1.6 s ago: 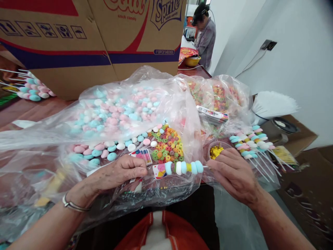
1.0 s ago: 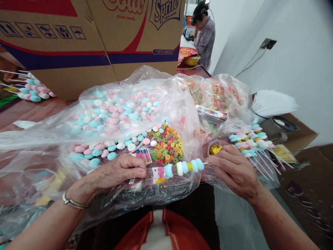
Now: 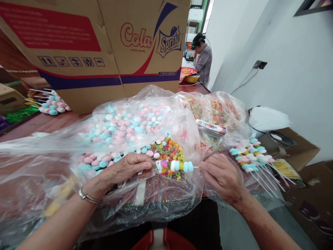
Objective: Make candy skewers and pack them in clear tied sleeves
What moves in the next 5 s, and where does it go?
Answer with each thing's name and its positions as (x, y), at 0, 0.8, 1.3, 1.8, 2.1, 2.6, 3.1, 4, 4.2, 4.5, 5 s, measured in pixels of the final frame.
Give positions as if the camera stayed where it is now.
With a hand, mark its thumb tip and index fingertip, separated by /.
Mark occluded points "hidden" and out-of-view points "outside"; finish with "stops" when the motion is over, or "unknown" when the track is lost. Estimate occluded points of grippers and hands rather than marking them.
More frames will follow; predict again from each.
blue, white and yellow candy skewer: (177, 165) (171, 163) (168, 163) (168, 167) (167, 172) (160, 176) (164, 156) (154, 154) (155, 155) (153, 154) (154, 152)
clear printed candy sleeve: (153, 167) (147, 166) (150, 167) (152, 171) (151, 176) (150, 176) (137, 131) (131, 139) (133, 139) (146, 146) (147, 142)
left hand: (152, 165)/(144, 175) (151, 161)/(146, 169) (156, 172)/(157, 171) (158, 180)/(159, 175) (155, 190)/(152, 184) (158, 191)/(153, 186) (163, 163)/(169, 156) (146, 135)/(143, 139) (148, 135)/(146, 140) (161, 143)/(159, 148) (161, 138)/(158, 145)
right hand: (204, 168)/(197, 169) (195, 165)/(192, 170) (193, 162)/(188, 165) (193, 163)/(197, 174) (191, 165)/(192, 174) (184, 176)/(184, 181) (180, 166)/(176, 170) (172, 169)/(168, 177) (170, 173)/(166, 176) (167, 171)/(162, 174) (165, 169)/(161, 172)

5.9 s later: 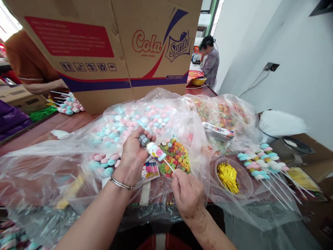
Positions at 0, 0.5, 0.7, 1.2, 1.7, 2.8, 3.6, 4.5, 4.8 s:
blue, white and yellow candy skewer: (152, 149) (156, 150) (155, 140) (158, 139) (159, 145) hidden (162, 155) (169, 163) (164, 164)
clear printed candy sleeve: (149, 146) (155, 148) (153, 138) (158, 136) (155, 140) hidden (161, 158) (166, 166) (161, 168)
left hand: (144, 129)/(142, 131) (155, 131)/(154, 135) (167, 135)/(164, 143) (171, 144)/(175, 150) (170, 143)/(175, 136) unknown
right hand: (177, 175)/(173, 173) (172, 169)/(169, 171) (169, 162)/(165, 165) (179, 158)/(174, 149) (170, 152)/(165, 147) (189, 153)/(188, 159) (237, 169)/(230, 167) (175, 149)/(174, 153) (171, 150)/(171, 153)

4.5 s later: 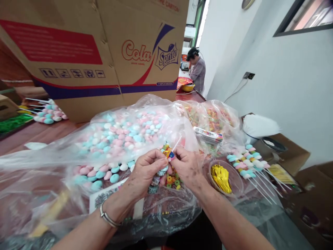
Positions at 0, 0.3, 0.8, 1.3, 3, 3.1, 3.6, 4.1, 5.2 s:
clear printed candy sleeve: (160, 174) (156, 177) (154, 173) (137, 184) hidden hidden hidden hidden hidden
clear printed candy sleeve: hidden hidden hidden hidden (119, 193) (119, 193) (128, 186) (137, 179) (153, 155)
left hand: (169, 161)/(165, 166) (166, 160)/(161, 166) (164, 162)/(162, 164) (162, 174)/(162, 176) unknown
right hand: (169, 155)/(168, 159) (164, 157)/(165, 160) (164, 165)/(164, 168) (166, 170)/(166, 173) (154, 182)/(156, 192) (154, 185)/(156, 195) (153, 191)/(152, 201) (153, 172)/(152, 178) (266, 164)/(266, 167)

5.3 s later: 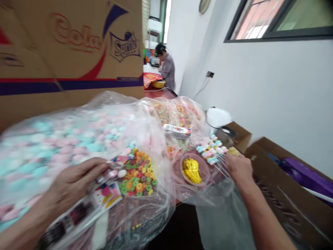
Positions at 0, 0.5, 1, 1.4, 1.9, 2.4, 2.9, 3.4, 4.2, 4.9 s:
clear printed candy sleeve: (106, 174) (83, 187) (73, 191) (81, 194) (83, 196) (89, 196) (74, 221) outside (86, 210) outside
pink, white and blue candy skewer: (217, 154) (175, 145) (140, 163) (141, 167) (136, 171) (124, 179) (108, 202) (83, 238) (107, 198) (94, 230)
left hand: (108, 168)/(110, 169) (103, 173)/(102, 187) (95, 178)/(89, 196) (101, 182)/(89, 201) (103, 183)/(100, 199) (114, 191)/(118, 194) (127, 182)/(129, 175) (122, 202)/(116, 221) (120, 172)/(118, 188) (121, 194)/(126, 207)
right hand: (230, 160)/(229, 164) (198, 155)/(193, 150) (171, 161)/(162, 158) (169, 161)/(163, 160) (165, 162)/(158, 164) (154, 167)/(152, 171) (134, 182)/(132, 188) (124, 194)/(129, 199) (113, 187)/(126, 168) (128, 191)/(121, 197)

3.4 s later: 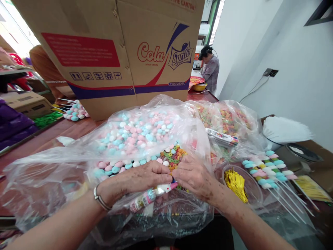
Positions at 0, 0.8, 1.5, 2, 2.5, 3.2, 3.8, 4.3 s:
clear printed candy sleeve: (150, 197) (163, 176) (154, 196) (155, 199) (163, 191) (174, 182) (173, 189) (173, 187)
pink, white and blue candy skewer: (150, 197) (163, 176) (156, 195) (156, 197) (164, 190) (174, 181) (175, 187) (174, 185)
gold twist tie: hidden hidden hidden hidden hidden hidden (243, 171) (180, 173)
left hand: (175, 183)/(169, 195) (173, 159)/(170, 171) (173, 177)/(176, 189) (176, 180)/(170, 194) unknown
right hand: (175, 177)/(177, 183) (167, 169)/(175, 157) (178, 176)/(172, 179) (181, 183)/(173, 173) (191, 188)/(193, 194) (230, 174)/(230, 179) (244, 162)/(240, 158) (182, 166)/(185, 165)

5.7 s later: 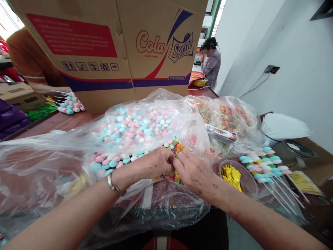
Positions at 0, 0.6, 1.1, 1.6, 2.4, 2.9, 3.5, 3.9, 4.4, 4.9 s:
clear printed candy sleeve: hidden (135, 179) (135, 179) (135, 179) (142, 174) (167, 164) (171, 161) (173, 159) (161, 159) (158, 161)
pink, white and yellow candy skewer: hidden hidden hidden hidden hidden hidden hidden (270, 170) (246, 157) (192, 159)
right hand: (178, 164)/(176, 167) (177, 147)/(174, 154) (160, 169)/(158, 176) (168, 175)/(169, 184) (169, 172)/(166, 157) (177, 159)/(181, 172) (236, 154)/(230, 151) (281, 178)/(278, 182) (279, 180)/(271, 175) (225, 168)/(217, 164)

